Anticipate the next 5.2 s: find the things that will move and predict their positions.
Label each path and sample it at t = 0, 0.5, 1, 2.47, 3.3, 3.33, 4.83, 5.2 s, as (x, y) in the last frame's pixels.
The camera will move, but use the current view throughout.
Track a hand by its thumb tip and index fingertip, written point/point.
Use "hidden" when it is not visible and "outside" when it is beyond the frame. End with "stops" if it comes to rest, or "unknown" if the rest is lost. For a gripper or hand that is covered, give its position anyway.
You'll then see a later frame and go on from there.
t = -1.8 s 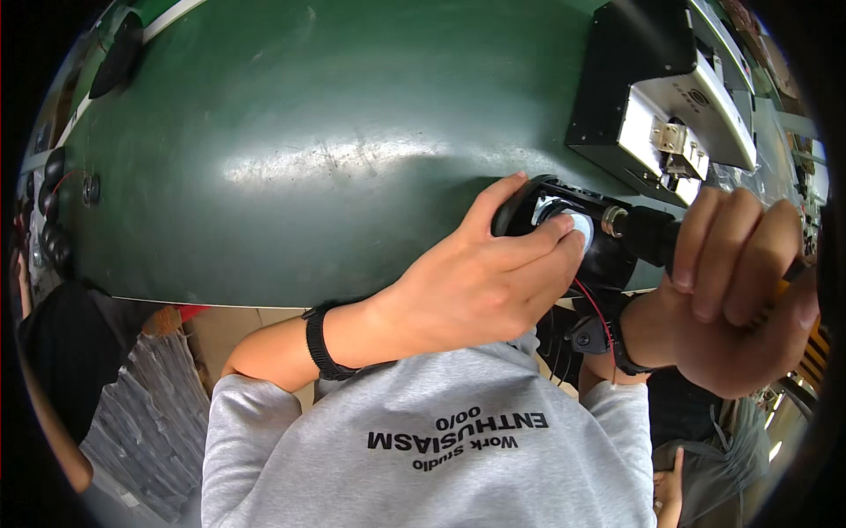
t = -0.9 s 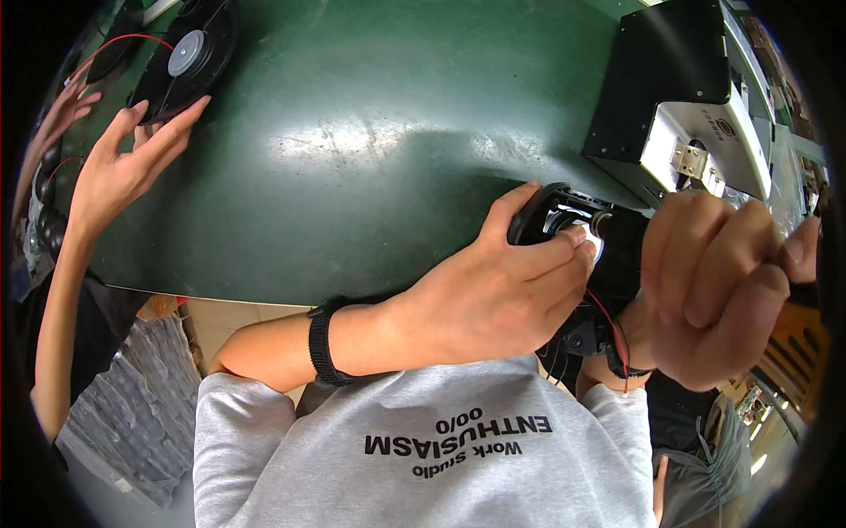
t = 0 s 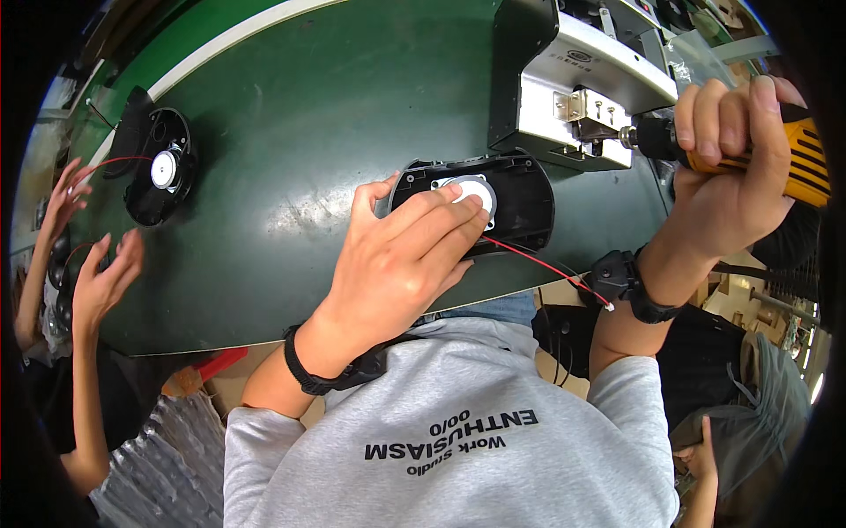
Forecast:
yellow and black electric screwdriver: (734, 148) (541, 186) (458, 159) (783, 135) (769, 212) (768, 213) (708, 115) (708, 115)
black speaker housing with red wire: (472, 205) (472, 208) (470, 202) (356, 1) outside stops
black speaker housing with red wire: (163, 168) (163, 168) (163, 168) hidden (153, 117) (157, 137) (423, 218) (426, 215)
left hand: (457, 264)/(479, 223) (458, 264)/(479, 226) (459, 262)/(480, 223) (322, 93)/(305, 33) (175, 102)/(149, 87) (177, 125)/(145, 112) (402, 291)/(350, 224) (430, 273)/(393, 188)
right hand: (763, 107)/(754, 86) (768, 269)/(753, 227) (698, 267)/(705, 174) (791, 287)/(810, 185) (764, 287)/(762, 249) (761, 285)/(756, 247) (492, 283)/(492, 267) (684, 273)/(660, 272)

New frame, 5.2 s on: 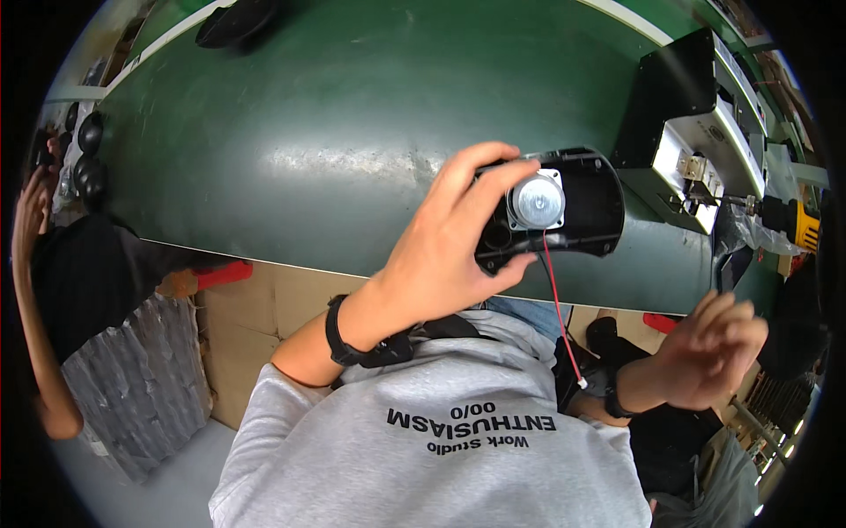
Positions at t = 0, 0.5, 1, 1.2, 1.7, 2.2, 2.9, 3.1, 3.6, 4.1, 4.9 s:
yellow and black electric screwdriver: (793, 220) (793, 220) (793, 220) (793, 220) (793, 220) (812, 281) (793, 242) (789, 254) (703, 185) (678, 174) (711, 186)
black speaker housing with red wire: (545, 205) (553, 215) (553, 218) (552, 216) (566, 218) (550, 212) (548, 206) (551, 206) (561, 212) stops
left hand: (525, 259)/(536, 166) (523, 255)/(559, 169) (532, 261)/(555, 158) (531, 261)/(553, 154) (519, 251)/(563, 218) (523, 266)/(554, 226) (520, 255)/(554, 225) (523, 253)/(559, 223) (544, 253)/(563, 236) stops
right hand: (733, 335)/(717, 327) (590, 237)/(606, 218) (550, 235)/(576, 190) (554, 237)/(576, 189) (804, 348)/(807, 335) unknown

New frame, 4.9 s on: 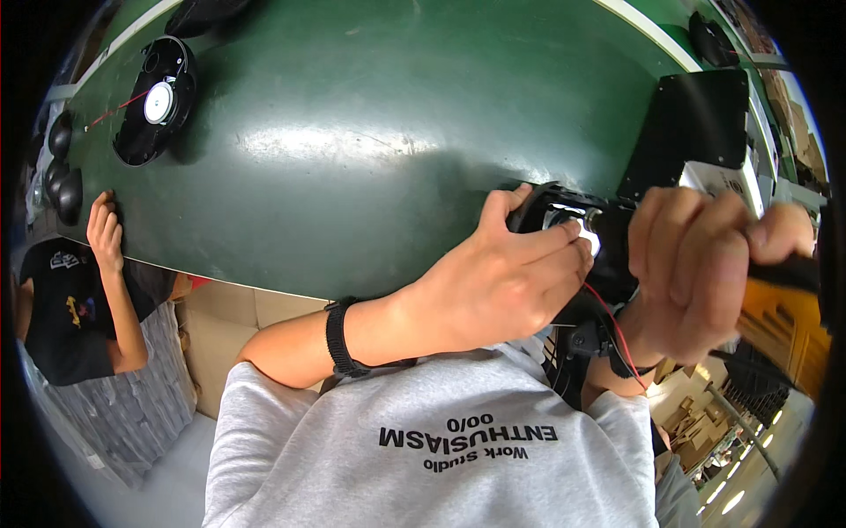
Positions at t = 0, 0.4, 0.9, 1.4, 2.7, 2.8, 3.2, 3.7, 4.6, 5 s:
yellow and black electric screwdriver: (740, 293) (768, 319) (780, 299) (758, 361) (696, 366) (697, 372) (701, 373) (767, 356) (782, 238) (782, 238)
black speaker housing with red wire: (575, 242) (569, 242) (557, 233) (577, 239) (577, 235) (582, 240) (578, 241) (550, 156) outside outside
black speaker housing with red wire: (205, 13) (205, 13) (205, 13) (205, 13) (205, 13) (205, 13) (205, 13) (205, 13) outside (539, 160)
left hand: (557, 283)/(567, 270) (534, 282)/(571, 265) (511, 279)/(551, 257) (534, 280)/(570, 262) (551, 270)/(579, 262) (554, 274)/(580, 266) (548, 281)/(569, 272) (478, 224)/(533, 185) outside (493, 172)/(482, 165)

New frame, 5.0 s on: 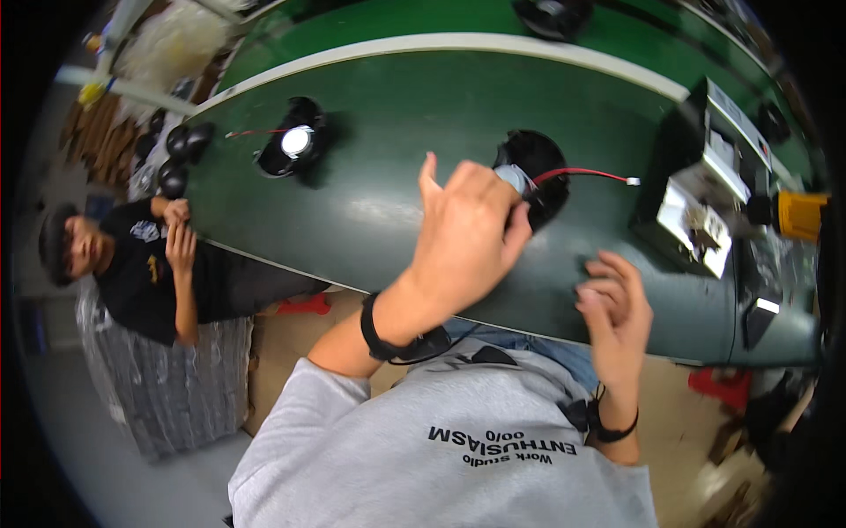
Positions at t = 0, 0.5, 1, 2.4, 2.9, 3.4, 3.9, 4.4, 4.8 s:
yellow and black electric screwdriver: (793, 214) (793, 214) (793, 214) (793, 214) (772, 266) (727, 336) (723, 357) (808, 313) (799, 286)
black speaker housing with red wire: (522, 182) (566, 250) (575, 240) (588, 271) stops
left hand: (517, 208)/(508, 202) (544, 255)/(550, 169) (568, 278)/(541, 163) (563, 300)/(599, 249) (567, 304)/(589, 273) (568, 305)/(590, 277) (567, 304)/(588, 277) (563, 317)/(585, 283) (565, 307)/(586, 284)
right hand: (586, 292)/(601, 255) (591, 273)/(603, 232) (610, 261)/(620, 249) (595, 286)/(615, 260) unknown

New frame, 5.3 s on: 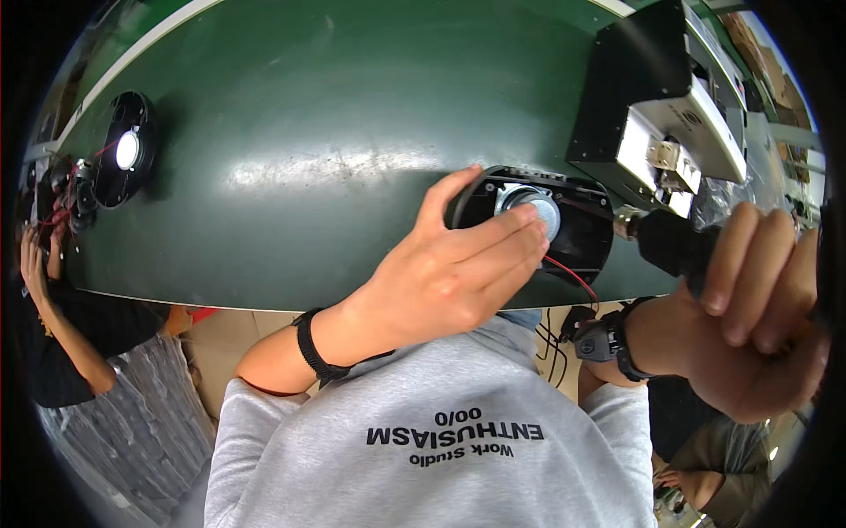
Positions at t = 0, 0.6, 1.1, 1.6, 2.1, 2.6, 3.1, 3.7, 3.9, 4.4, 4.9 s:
yellow and black electric screwdriver: (753, 271) (682, 226) (699, 220) (785, 249) (765, 270) (719, 303) (713, 307) (718, 316) (768, 298) (765, 200) (759, 177)
black speaker housing with red wire: (533, 220) (530, 220) (530, 224) (537, 217) (538, 216) (536, 220) (538, 219) (542, 216) (477, 180) outside outside
black speaker housing with red wire: hidden hidden (183, 165) (183, 165) (183, 165) (183, 165) (183, 165) (183, 165) (183, 165) (183, 165) (206, 153)
left hand: (516, 265)/(533, 247) (523, 262)/(531, 253) (522, 262)/(531, 248) (502, 268)/(532, 240) (499, 267)/(530, 242) (513, 265)/(535, 244) (516, 266)/(535, 247) (515, 269)/(539, 241) (445, 237)/(487, 191) outside (260, 117)/(229, 89)
right hand: (814, 351)/(810, 331) (769, 234)/(726, 247) (709, 172)/(694, 143) unknown

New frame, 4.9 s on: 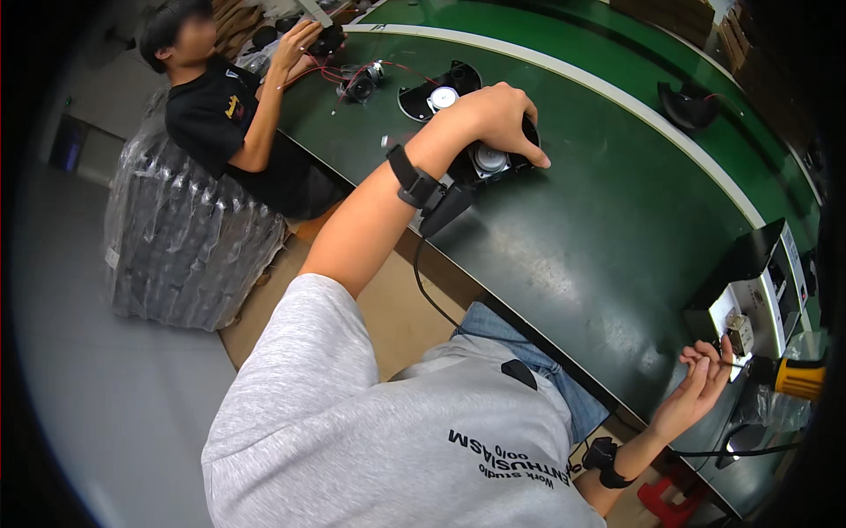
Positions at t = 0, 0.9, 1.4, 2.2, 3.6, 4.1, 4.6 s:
yellow and black electric screwdriver: (796, 378) (796, 378) (796, 378) (796, 378) hidden (795, 412) (769, 431)
black speaker housing with red wire: (492, 150) (620, 311) (608, 347) (630, 353) (646, 344) (639, 341) (639, 344)
left hand: (540, 162)/(526, 129) (635, 258)/(654, 239) (632, 287)/(643, 284) (594, 367)/(651, 320) (610, 354)/(645, 342) (607, 364)/(638, 350) (613, 361)/(635, 356)
right hand: (707, 358)/(724, 336) (619, 353)/(667, 311) (648, 323)/(646, 311) (627, 362)/(653, 352) unknown

